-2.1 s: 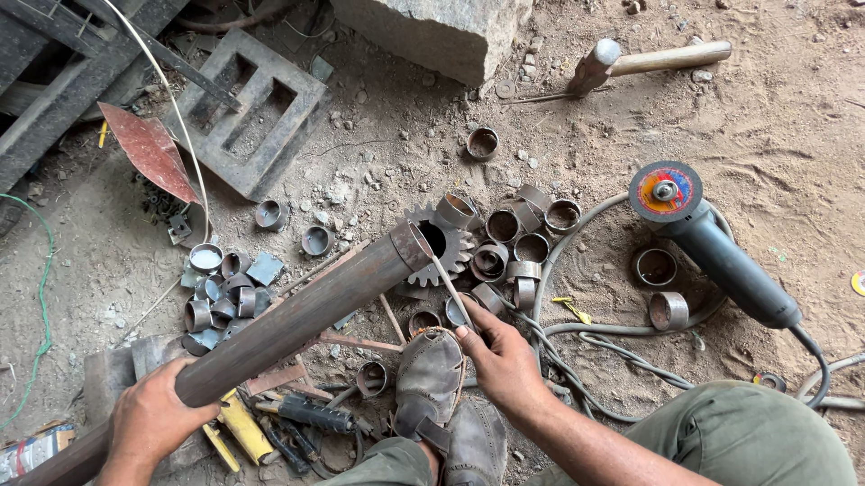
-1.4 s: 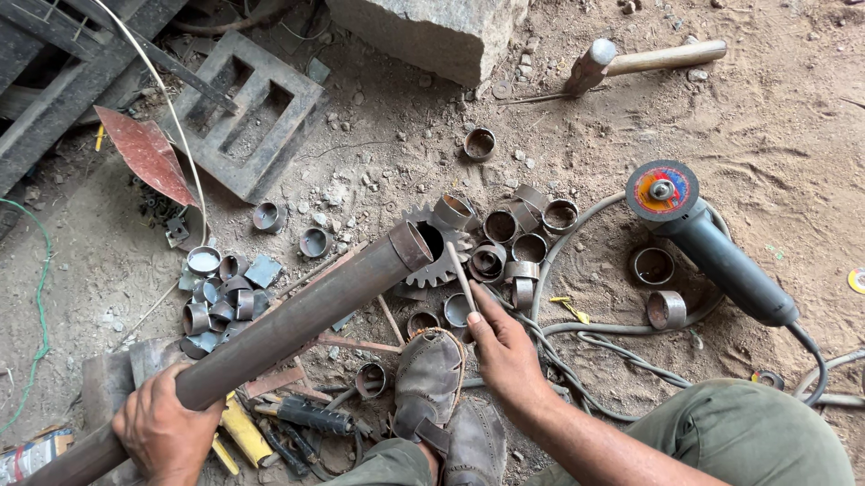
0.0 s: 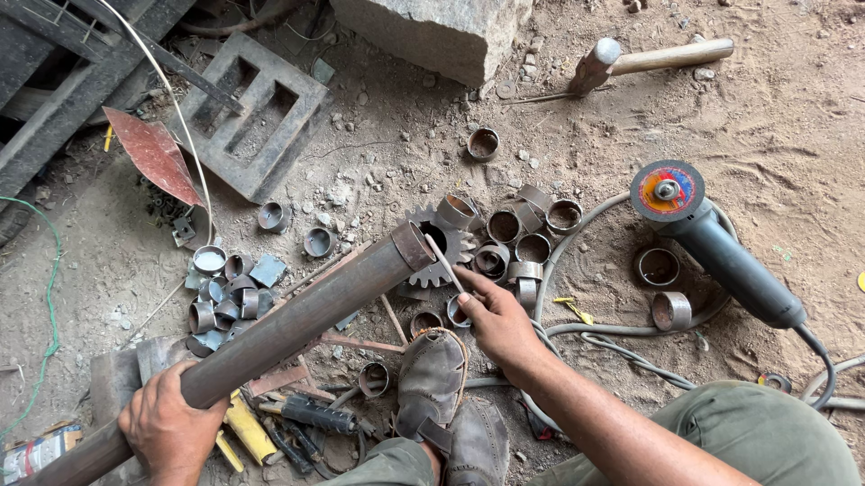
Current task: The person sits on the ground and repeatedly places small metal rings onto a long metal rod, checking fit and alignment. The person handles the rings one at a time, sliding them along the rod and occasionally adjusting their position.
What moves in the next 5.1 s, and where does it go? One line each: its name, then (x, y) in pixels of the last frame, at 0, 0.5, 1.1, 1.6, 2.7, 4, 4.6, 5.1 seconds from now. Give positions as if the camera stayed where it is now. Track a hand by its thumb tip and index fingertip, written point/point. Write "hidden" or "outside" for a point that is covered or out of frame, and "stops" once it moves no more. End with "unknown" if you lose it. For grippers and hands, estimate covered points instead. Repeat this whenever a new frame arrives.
flat steel wrench: (450, 275) (459, 249) (445, 263) (447, 263) (462, 249) stops
left hand: (226, 390)/(190, 366) (226, 390)/(191, 365) (226, 393)/(189, 366) (226, 391)/(190, 366) (217, 401)/(202, 355) (219, 406)/(189, 354) (210, 414)/(187, 357) (217, 417)/(189, 360)
right hand: (459, 297)/(452, 267) (466, 274)/(461, 256) (457, 282)/(448, 265) stops

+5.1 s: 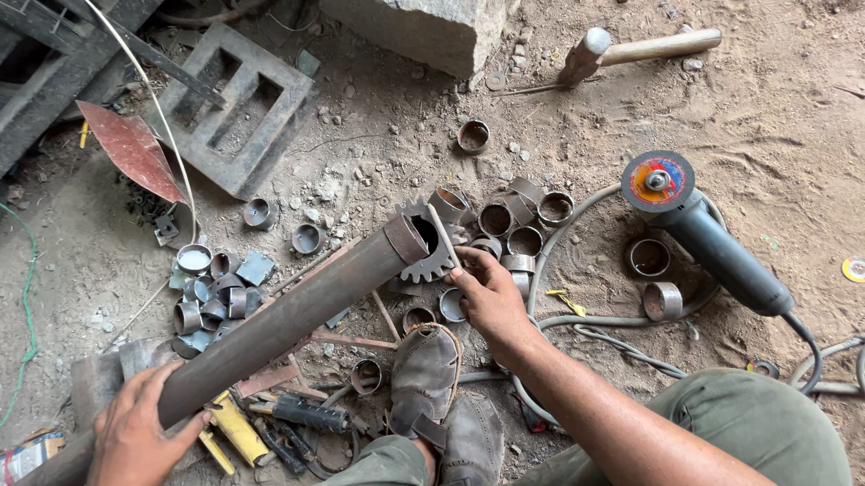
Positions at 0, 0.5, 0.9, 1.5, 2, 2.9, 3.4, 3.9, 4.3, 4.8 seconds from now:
long steel pipe with end collar: (238, 351) (240, 351) (241, 348) (243, 350) (241, 348) (239, 348) (239, 346) (239, 351) (233, 357) (171, 409)
flat steel wrench: (450, 246) (450, 246) (449, 245) (440, 251) (440, 253) (443, 246) (436, 252) (442, 248) (471, 245) (503, 313)
left hand: (204, 420)/(174, 362) (206, 409)/(164, 372) (204, 418)/(175, 365) (201, 409)/(163, 373) (205, 411)/(162, 374) (205, 411)/(163, 373) (205, 409)/(163, 373) (205, 410)/(161, 373) (198, 416)/(154, 381) (166, 485)/(83, 451)
right hand: (453, 272)/(449, 252) (455, 271)/(449, 252) (453, 273)/(449, 253) (448, 278)/(443, 258) (447, 280)/(443, 259) (453, 276)/(446, 254) (448, 281)/(440, 259) (451, 281)/(443, 258) (475, 273)/(469, 255) (498, 341)/(514, 306)

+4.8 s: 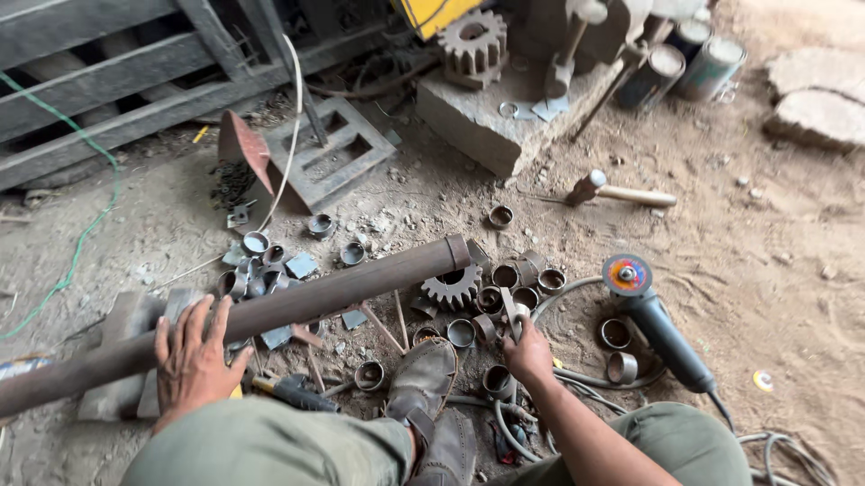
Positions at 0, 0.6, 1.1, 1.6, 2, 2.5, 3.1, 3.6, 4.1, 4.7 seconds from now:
long steel pipe with end collar: (243, 320) (51, 434) (179, 338) stops
flat steel wrench: (512, 317) (498, 382) (463, 354) stops
white chalk stick: hidden hidden hidden hidden hidden (187, 145) (282, 312) (315, 318) (315, 317) (335, 308)
left hand: (249, 354)/(223, 297) outside (153, 258)/(145, 241) (226, 183)/(226, 177) (230, 170)/(231, 167) (176, 149)/(185, 149) (264, 321)/(271, 308) (299, 328)/(297, 320) (297, 330)/(294, 319) (294, 339)/(285, 301)
right hand: (506, 334)/(521, 315) (471, 353)/(474, 336) (424, 250)/(421, 229) (437, 259)/(445, 251) (430, 263)/(437, 253) (424, 276)/(428, 246) (297, 335)/(300, 313) (338, 323)/(332, 314) (343, 322)/(338, 311) (347, 316)/(338, 301)

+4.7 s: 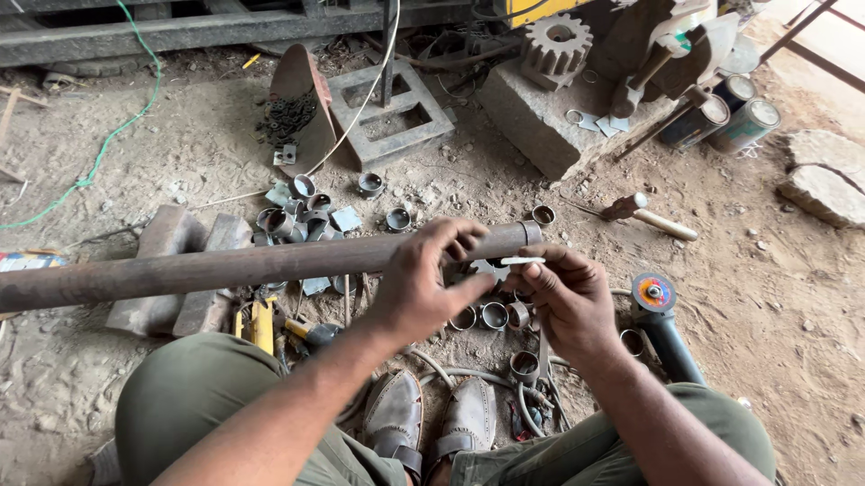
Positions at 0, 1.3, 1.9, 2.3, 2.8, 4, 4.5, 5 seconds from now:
long steel pipe with end collar: (270, 265) (323, 256) (327, 254) (325, 255) (320, 259) stops
white chalk stick: (522, 261) (528, 219) stops
left hand: (491, 280)/(483, 243) (335, 280)/(336, 244) (345, 286)/(348, 235) (340, 276)/(345, 241) (335, 271)/(342, 242) (345, 282)/(343, 242) (338, 278)/(339, 243) (336, 275)/(339, 243)
right hand: (535, 270)/(526, 254) (524, 218)/(523, 212) (526, 221)/(522, 214) (526, 224)/(523, 216) (525, 223)/(525, 219) (527, 223)/(526, 220) (524, 218)/(524, 217) (521, 216)/(522, 213)

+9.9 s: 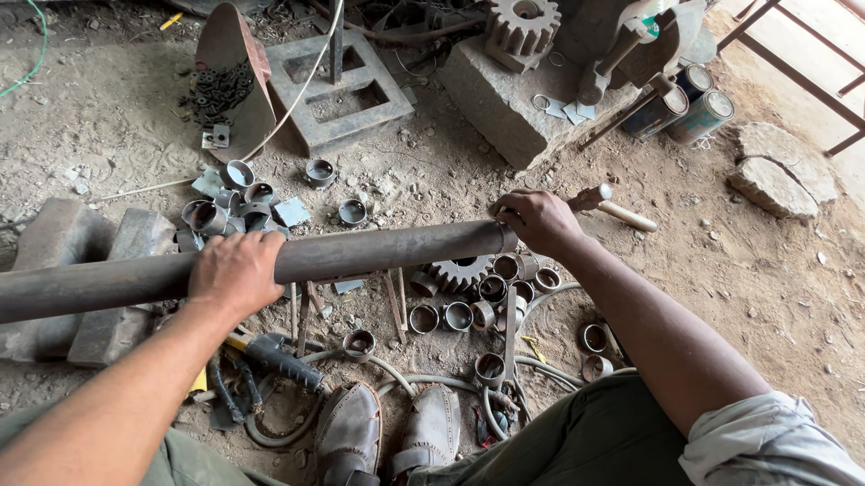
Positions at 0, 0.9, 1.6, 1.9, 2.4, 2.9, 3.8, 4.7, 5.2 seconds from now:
long steel pipe with end collar: (264, 263) (268, 264) (272, 263) (267, 263) (271, 262) (245, 273) (269, 278) (285, 257) (277, 258)
white chalk stick: (500, 216) (503, 217) (505, 217) (506, 216) (507, 219) (527, 194) (454, 340) stops
left hand: (279, 289)/(276, 246) (284, 292)/(281, 242) (287, 291)/(285, 242) (274, 280)/(280, 244) (286, 288)/(286, 248) (289, 307)/(293, 236) (310, 312)/(315, 227) (262, 273)/(267, 248) (257, 271)/(263, 251)
right hand: (497, 213)/(494, 211) (503, 216)/(499, 212) (505, 217)/(503, 211) (504, 215)/(501, 209) (506, 218)/(504, 212) (525, 204)/(525, 198) (495, 323)/(512, 310) (501, 254)/(495, 215) (508, 257)/(495, 233)

